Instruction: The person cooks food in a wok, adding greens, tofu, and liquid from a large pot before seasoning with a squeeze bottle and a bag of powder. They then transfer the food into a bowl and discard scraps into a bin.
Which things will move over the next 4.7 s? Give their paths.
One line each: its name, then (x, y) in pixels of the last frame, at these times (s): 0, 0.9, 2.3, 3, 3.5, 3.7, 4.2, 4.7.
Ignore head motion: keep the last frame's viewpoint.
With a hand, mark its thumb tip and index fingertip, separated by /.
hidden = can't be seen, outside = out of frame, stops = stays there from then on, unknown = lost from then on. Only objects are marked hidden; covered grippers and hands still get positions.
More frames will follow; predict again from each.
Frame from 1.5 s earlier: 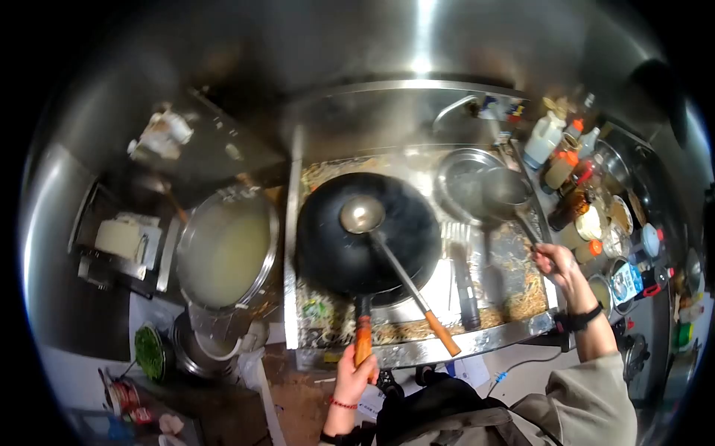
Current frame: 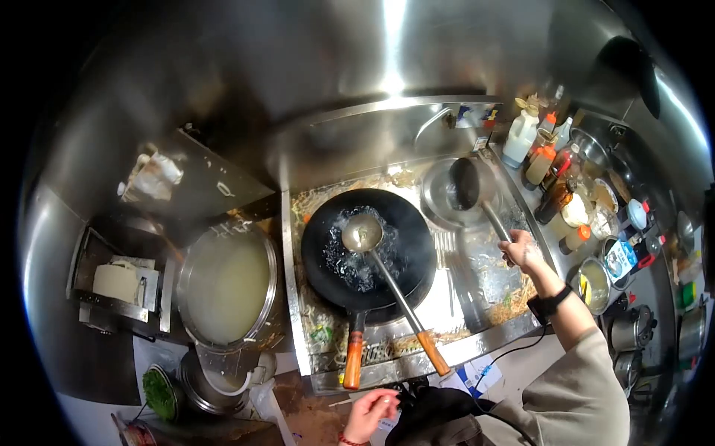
black wok with orange handle: (366, 250) (366, 250) (366, 250) (362, 250) (364, 249) (370, 247) (398, 229) (431, 233)
long steel ladle with wooden handle: (390, 283) (364, 323) (321, 340) (315, 345) stops
bamboo wok brush: (465, 290) (436, 261) (398, 249) (391, 294) (426, 226) (446, 285) (465, 314) (511, 286)
left hand: (386, 398)/(390, 391) (356, 391)/(375, 386) (353, 415)/(351, 408) (347, 372)/(350, 371) (364, 360)/(364, 356) (390, 373)/(385, 365) (440, 368)/(429, 359) (460, 372)/(446, 365)
right hand: (504, 244)/(505, 241) (467, 287)/(468, 268) (409, 255)/(409, 246) (419, 281)/(415, 270) (444, 230)/(438, 218) (483, 292)/(481, 269) (493, 331)/(485, 314) (522, 315)/(522, 289)

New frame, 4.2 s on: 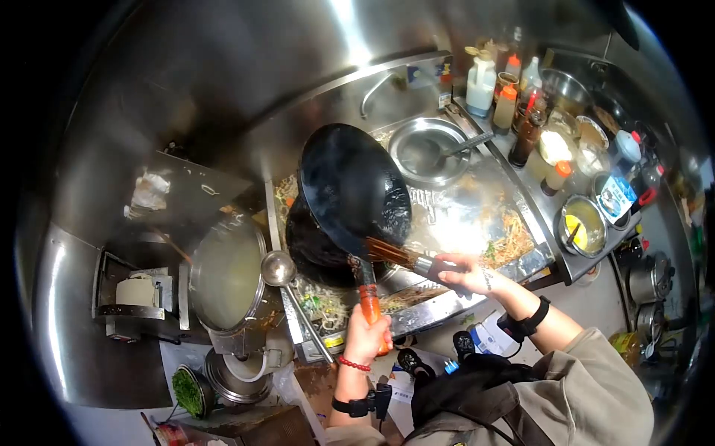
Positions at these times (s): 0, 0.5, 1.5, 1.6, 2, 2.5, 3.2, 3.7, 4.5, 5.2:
black wok with orange handle: (353, 192) (387, 190) (324, 225) stops
long steel ladle with wooden handle: (302, 314) (302, 314) (302, 314) (302, 314) (304, 324) (240, 289) (238, 284) (188, 385) outside (379, 295)
bamboo wok brush: (413, 261) (478, 232) stops
left hand: (390, 317)/(379, 309) (418, 323)/(403, 316) (392, 346)/(399, 341) (392, 343)/(399, 337) (387, 340)/(396, 336) (365, 443)/(370, 438) outside outside outside (306, 428)/(309, 424)
right hand: (445, 276)/(439, 260) (500, 263)/(497, 235) (418, 367)/(409, 360) (381, 382)/(375, 373) (322, 379)/(331, 384) (243, 315)/(247, 317) (225, 308)/(225, 312) (177, 437)/(186, 440) outside (455, 443)/(448, 404)

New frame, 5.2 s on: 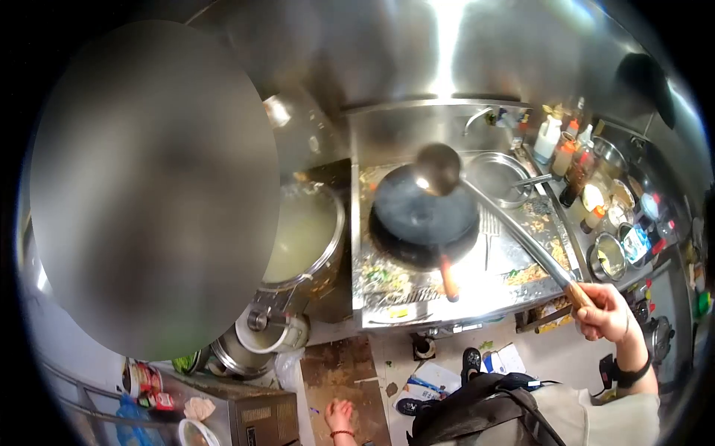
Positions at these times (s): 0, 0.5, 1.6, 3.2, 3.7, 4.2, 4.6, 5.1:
long steel ladle with wooden handle: (512, 229) (551, 233) (566, 218) hidden hidden (621, 164) (623, 168) (629, 159)
left hand: (337, 400)/(338, 398) (467, 251)/(469, 251) (456, 270)/(455, 273) unknown
right hand: (580, 316)/(566, 295) (603, 267)/(599, 255) (623, 257)/(612, 246) unknown

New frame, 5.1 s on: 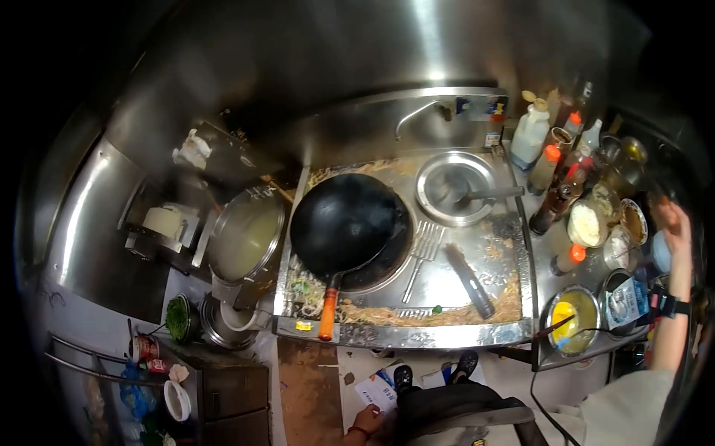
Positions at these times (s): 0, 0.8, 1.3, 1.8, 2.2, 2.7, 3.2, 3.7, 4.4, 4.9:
long steel ladle with wooden handle: (646, 178) (382, 286) (385, 296) hidden hidden hidden hidden hidden hidden hidden
left hand: (383, 413)/(377, 411) (333, 385)/(330, 381) (394, 397)/(394, 388) (499, 429)/(504, 424) (474, 445)/(478, 445) outside outside outside (408, 445)/outside outside
right hand: (672, 200)/(667, 203) (412, 336)/(407, 334) (398, 345)/(398, 321) (549, 444)/(555, 437) outside outside outside outside outside outside

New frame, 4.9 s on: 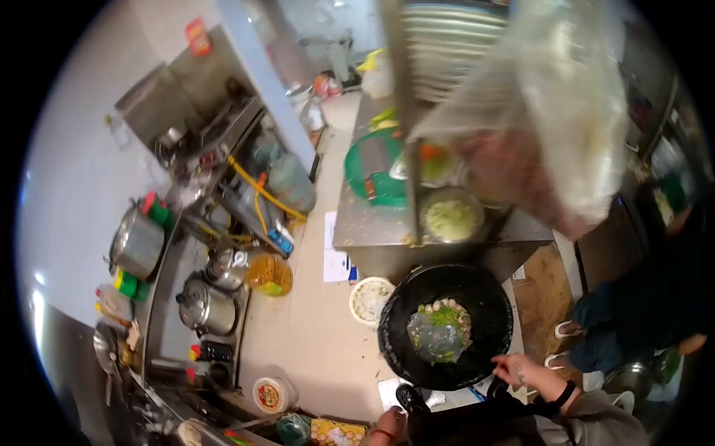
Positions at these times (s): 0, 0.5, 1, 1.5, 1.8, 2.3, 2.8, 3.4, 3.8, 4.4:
left hand: (405, 414)/(401, 412) (339, 413)/(336, 411) (364, 400)/(360, 396) (482, 385)/(478, 380) (559, 363)/(557, 361) (618, 274)/(616, 277) (622, 174)/(621, 177) (538, 92)/(534, 92) (516, 84)/(511, 86) (507, 74)/(503, 74)
right hand: (495, 373)/(493, 360) (422, 390)/(418, 376) (475, 392)/(470, 377) (584, 369)/(580, 356) (576, 394)/(569, 387) (639, 322)/(631, 324) (651, 230)/(644, 233) (575, 111)/(570, 112) (540, 81)/(535, 82) (537, 83)/(534, 85)

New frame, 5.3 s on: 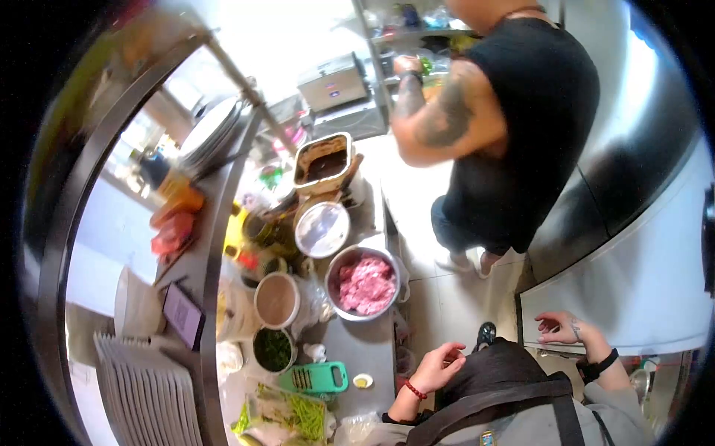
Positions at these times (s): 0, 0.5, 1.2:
left hand: (464, 361)/(463, 348) (481, 232)/(472, 220) (429, 141)/(422, 144)
right hand: (541, 342)/(539, 321) (515, 210)/(507, 201) (457, 119)/(453, 119)

